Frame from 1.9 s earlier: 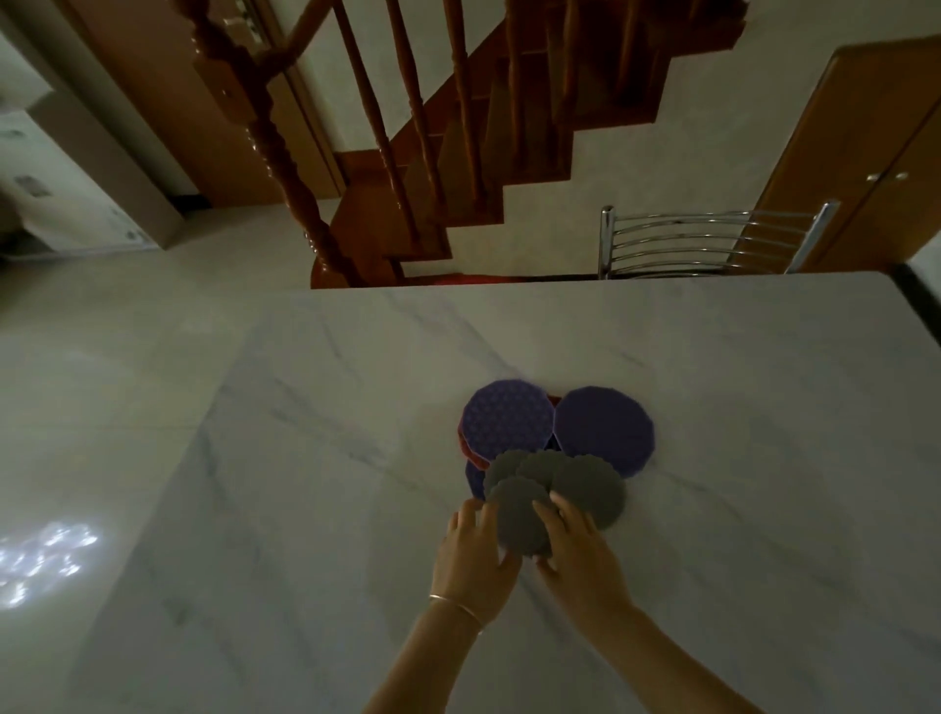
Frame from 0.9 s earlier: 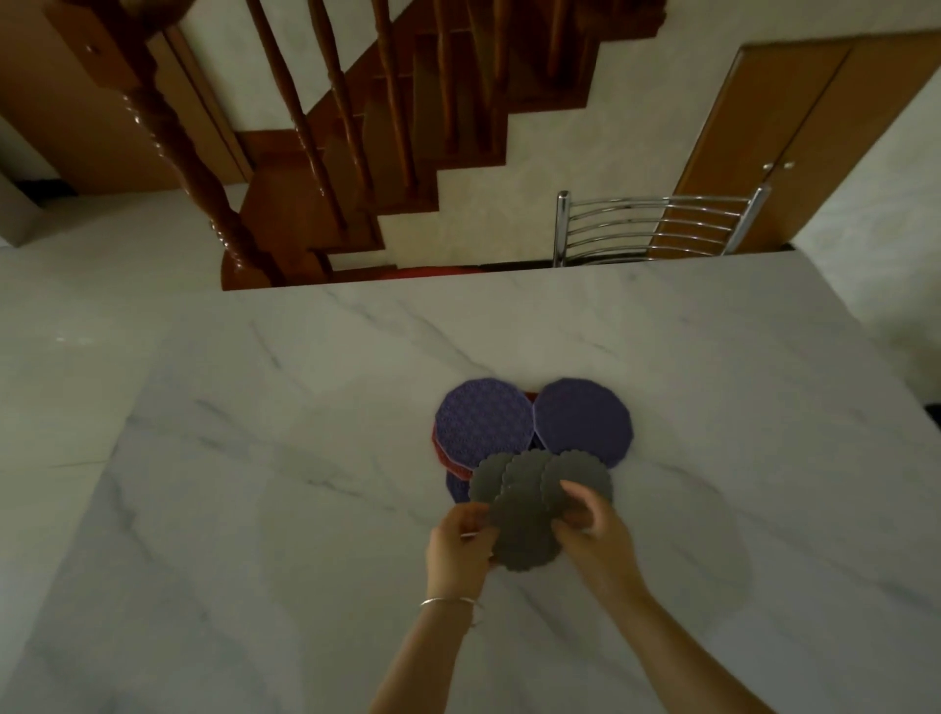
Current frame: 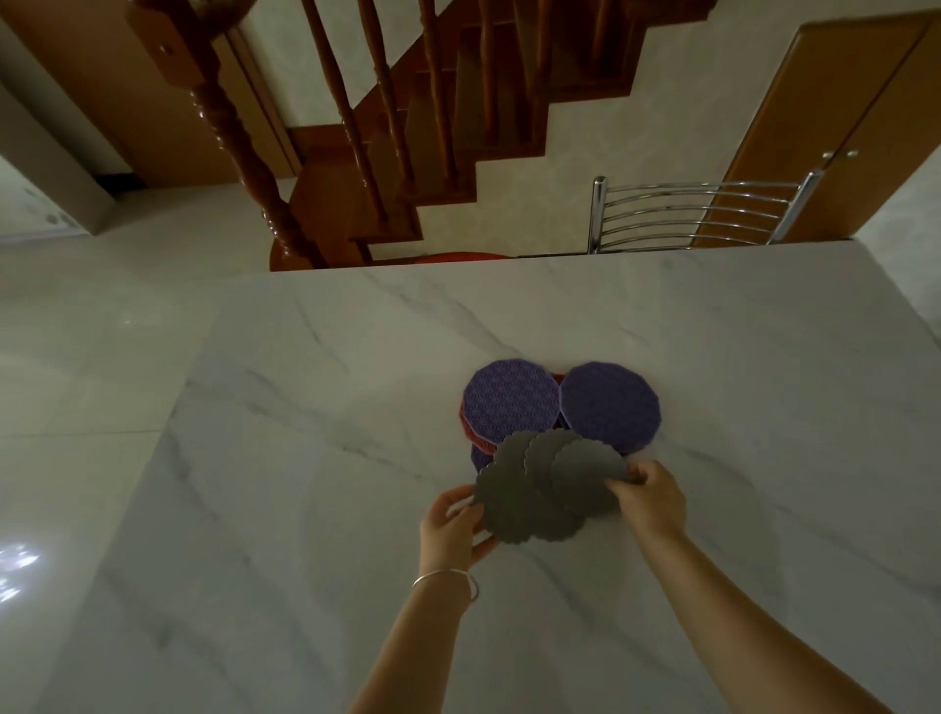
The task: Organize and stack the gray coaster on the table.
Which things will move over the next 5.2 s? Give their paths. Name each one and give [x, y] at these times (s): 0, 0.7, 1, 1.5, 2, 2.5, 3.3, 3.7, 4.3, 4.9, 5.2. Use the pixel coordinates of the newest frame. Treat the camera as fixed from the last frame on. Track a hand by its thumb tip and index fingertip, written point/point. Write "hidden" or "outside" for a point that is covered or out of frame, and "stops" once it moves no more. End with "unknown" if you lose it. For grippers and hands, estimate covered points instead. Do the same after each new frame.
gray scalloped coaster: [507, 504] [498, 510] [461, 513] [462, 514] hidden hidden hidden hidden hidden hidden hidden
gray scalloped coaster: [588, 477] [560, 467] [560, 465] [486, 490] [468, 515] [468, 519] hidden hidden hidden hidden hidden
gray scalloped coaster: [553, 511] [553, 511] [553, 511] [553, 511] [553, 511] [544, 503] [463, 523] [453, 523] hidden hidden hidden
gray scalloped coaster: hidden hidden hidden [554, 468] [554, 468] [554, 468] [553, 480] [555, 480] [464, 512] [457, 523] [455, 523]
gray scalloped coaster: [518, 455] [518, 455] [518, 455] [518, 455] [518, 455] [518, 455] [518, 455] [518, 455] [518, 455] [523, 469] [508, 474]
left hand: [480, 510]/[482, 495] [478, 519]/[473, 499] [443, 523]/[437, 503] [442, 515]/[441, 498] [450, 531]/[443, 508] [449, 535]/[443, 511] [450, 532]/[443, 511] [442, 533]/[434, 512] [448, 515]/[436, 501] [441, 539]/[432, 509] [437, 540]/[431, 510]
right hand: [607, 480]/[621, 476] [567, 482]/[584, 459] [567, 473]/[600, 448] [499, 485]/[512, 465] [547, 486]/[575, 459] [557, 489]/[582, 473] [535, 483]/[554, 454] [553, 486]/[582, 447] [482, 495]/[488, 486] [532, 469]/[553, 424] [527, 457]/[525, 451]

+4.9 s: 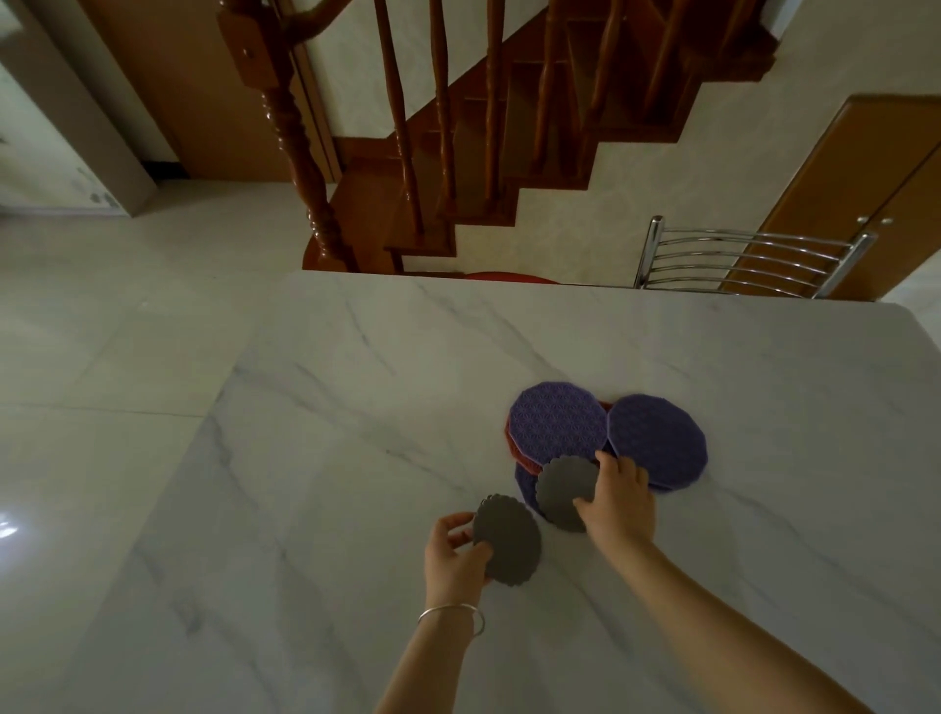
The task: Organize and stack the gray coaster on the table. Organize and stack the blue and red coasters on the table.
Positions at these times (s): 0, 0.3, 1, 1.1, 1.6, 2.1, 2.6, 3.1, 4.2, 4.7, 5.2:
gray scalloped coaster: [570, 493] [559, 496] [499, 535] [485, 518] [414, 453] [421, 449] [422, 450] [423, 447] [425, 454] stops
blue textured coaster: [559, 423] [559, 423] [559, 423] [559, 423] [559, 423] [559, 423] [559, 423] [559, 423] [561, 403] [497, 511] [461, 545]
red textured coaster: [519, 455] [519, 455] [519, 455] [519, 455] [519, 455] [519, 455] [519, 455] [519, 455] [519, 455] [519, 455] [552, 438]
left hand: [486, 555]/[479, 523] [482, 555]/[477, 524] [485, 548]/[474, 523] [471, 531]/[458, 509] [394, 472]/[382, 446] [407, 466]/[397, 436] [425, 474]/[409, 427] [466, 456]/[450, 421] [517, 453]/[513, 450] [464, 521]/[468, 518] [421, 563]/[421, 542]
right hand: [578, 495]/[602, 452] [577, 482]/[575, 475] [519, 522]/[528, 504] [510, 508]/[523, 492] [446, 454]/[448, 433] [451, 448]/[452, 419] [438, 456]/[448, 419] [483, 447]/[488, 414] [580, 451]/[571, 430] [523, 621]/[503, 574] [553, 477]/[554, 432]

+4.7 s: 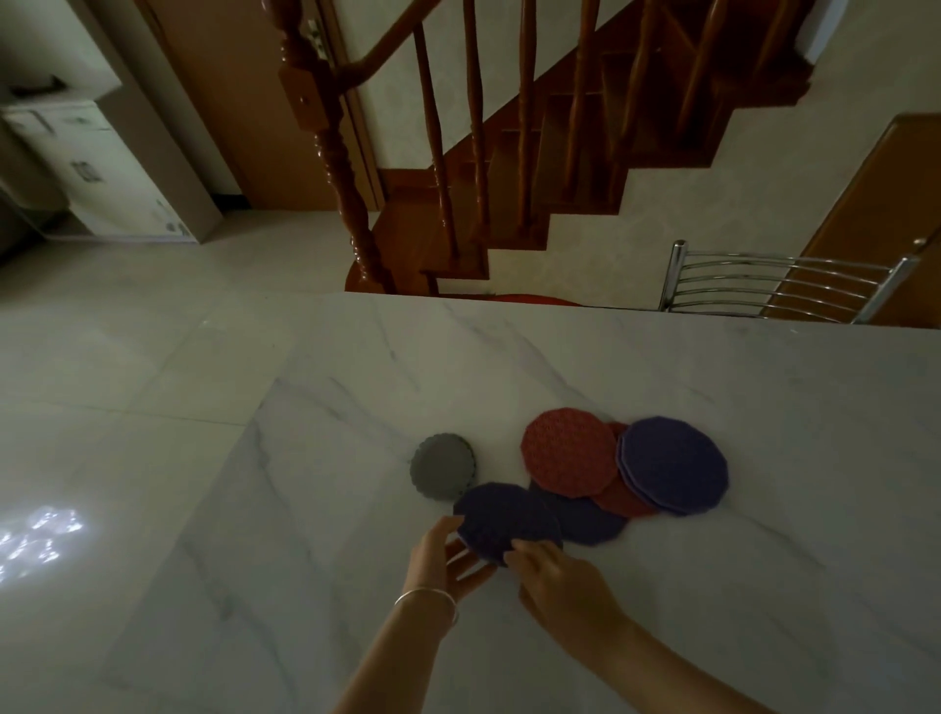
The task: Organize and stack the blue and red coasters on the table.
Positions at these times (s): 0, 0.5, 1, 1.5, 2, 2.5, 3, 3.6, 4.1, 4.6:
blue textured coaster: [507, 523] [471, 554] [463, 557] [445, 574] hidden hidden hidden hidden hidden hidden
red textured coaster: [569, 452] [563, 452] [566, 434] [468, 544] [470, 549] [472, 547] [471, 542] [423, 528] stops
blue textured coaster: [675, 464] [675, 464] [675, 464] [675, 464] [676, 463] [677, 455] [514, 464] [482, 533] stops
blue textured coaster: hidden hidden hidden hidden hidden [622, 484] [622, 484] [622, 484] [650, 465] [489, 451]
left hand: [474, 530]/[479, 528] [432, 568]/[434, 548] [416, 560]/[424, 546] [423, 544]/[430, 544] [434, 557]/[431, 538] [433, 559]/[432, 536] [435, 549]/[436, 529] [439, 542]/[431, 515] [437, 547]/[430, 519] [434, 547]/[430, 524]
right hand: [528, 633]/[509, 584] [566, 494]/[568, 450] [579, 468]/[564, 432] [488, 621]/[469, 575] [609, 498]/[627, 459] [651, 485]/[658, 456] [538, 519]/[535, 485] [541, 519]/[543, 477] [649, 496]/[655, 456] [557, 493]/[562, 463]

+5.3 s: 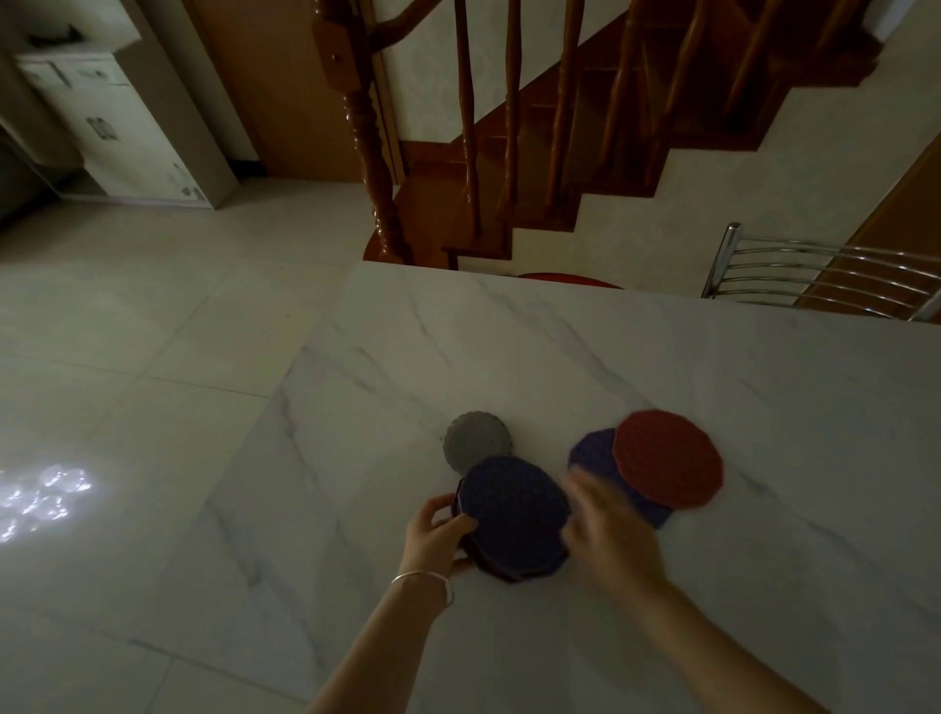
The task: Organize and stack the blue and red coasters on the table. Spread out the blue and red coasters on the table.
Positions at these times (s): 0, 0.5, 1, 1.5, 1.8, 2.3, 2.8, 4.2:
red textured coaster: [668, 459] [674, 450] [530, 471] [517, 514] [521, 518] [521, 519] [470, 523] outside
blue textured coaster: [612, 473] [612, 473] [612, 473] [612, 473] [622, 480] [620, 424] [526, 511] outside
left hand: [474, 528]/[467, 503] [474, 526]/[467, 503] [474, 504]/[471, 500] [482, 523]/[470, 501] [482, 525]/[469, 503] [483, 525]/[469, 502] [477, 503]/[475, 501] outside
right hand: [572, 524]/[566, 475] [678, 534]/[675, 487] [565, 500]/[545, 470] [535, 571]/[519, 530] [598, 520]/[620, 462] [630, 500]/[634, 455] [531, 621]/[516, 552] outside

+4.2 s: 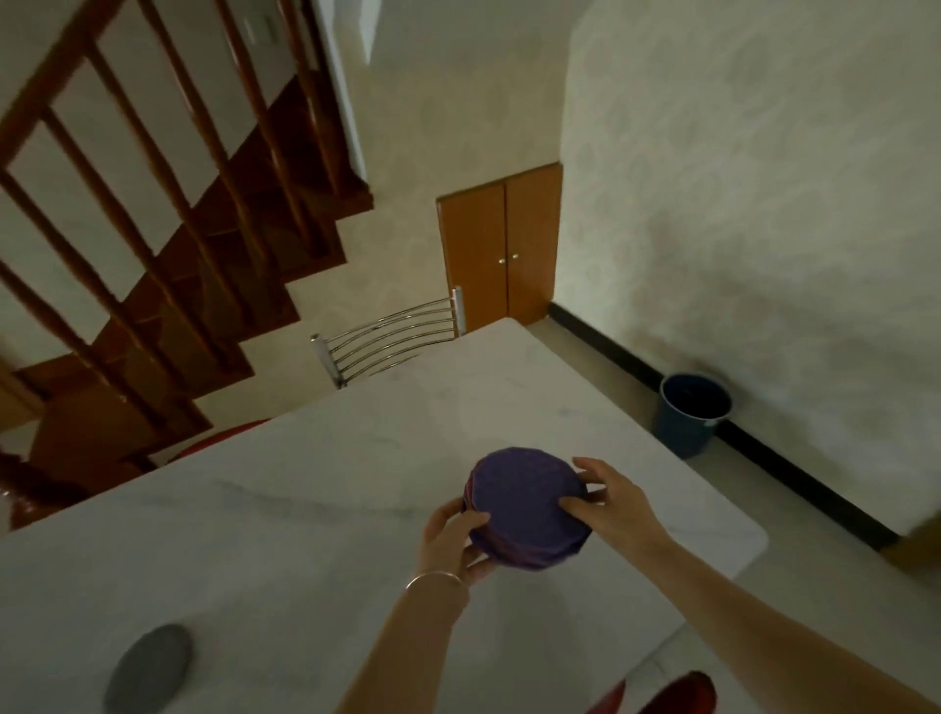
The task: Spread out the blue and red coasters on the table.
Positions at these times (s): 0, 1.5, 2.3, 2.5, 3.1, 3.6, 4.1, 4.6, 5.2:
red textured coaster: [473, 508] [523, 435] [545, 460] [542, 479] [552, 477] [555, 461] [522, 528] [485, 600] [479, 620]
blue textured coaster: [529, 501] [558, 413] [551, 375] [555, 392] [572, 427] stops
left hand: [491, 523]/[481, 507] [521, 444]/[510, 432] [539, 478]/[526, 473] [538, 499]/[524, 492] [548, 498]/[536, 488] [548, 481]/[533, 474] [491, 555]/[470, 543] [455, 628]/[440, 615] [450, 648]/[428, 633]
right hand: [561, 504]/[570, 463] [590, 408]/[573, 384] [579, 360]/[566, 357] [592, 393]/[574, 386] [630, 468]/[608, 453] [571, 430]/[562, 428] [554, 508]/[555, 501] [510, 683]/[488, 571] [521, 672]/[478, 637]

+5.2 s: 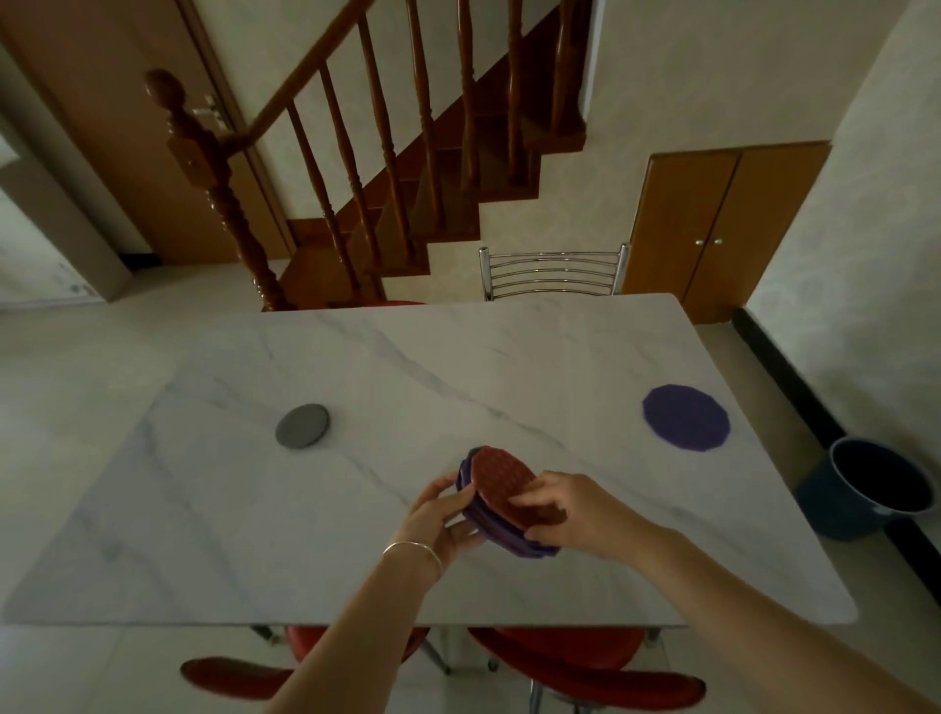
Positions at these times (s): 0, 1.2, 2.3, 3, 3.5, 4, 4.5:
blue textured coaster: [500, 523] [435, 533] [247, 469] [178, 497] [170, 493] [169, 486] [253, 493]
red textured coaster: [510, 490] [538, 521] [510, 521] stops
left hand: [480, 494]/[470, 481] [395, 539]/[395, 525] [223, 457]/[234, 452] [172, 499]/[178, 490] [163, 498]/[166, 489] [166, 503]/[172, 485] [96, 521]/[108, 504]
right hand: [523, 536]/[503, 497] [545, 567]/[529, 543] [228, 476]/[246, 477] [168, 502]/[180, 506] [162, 502]/[172, 511] [163, 495]/[178, 496] [244, 518]/[251, 498]

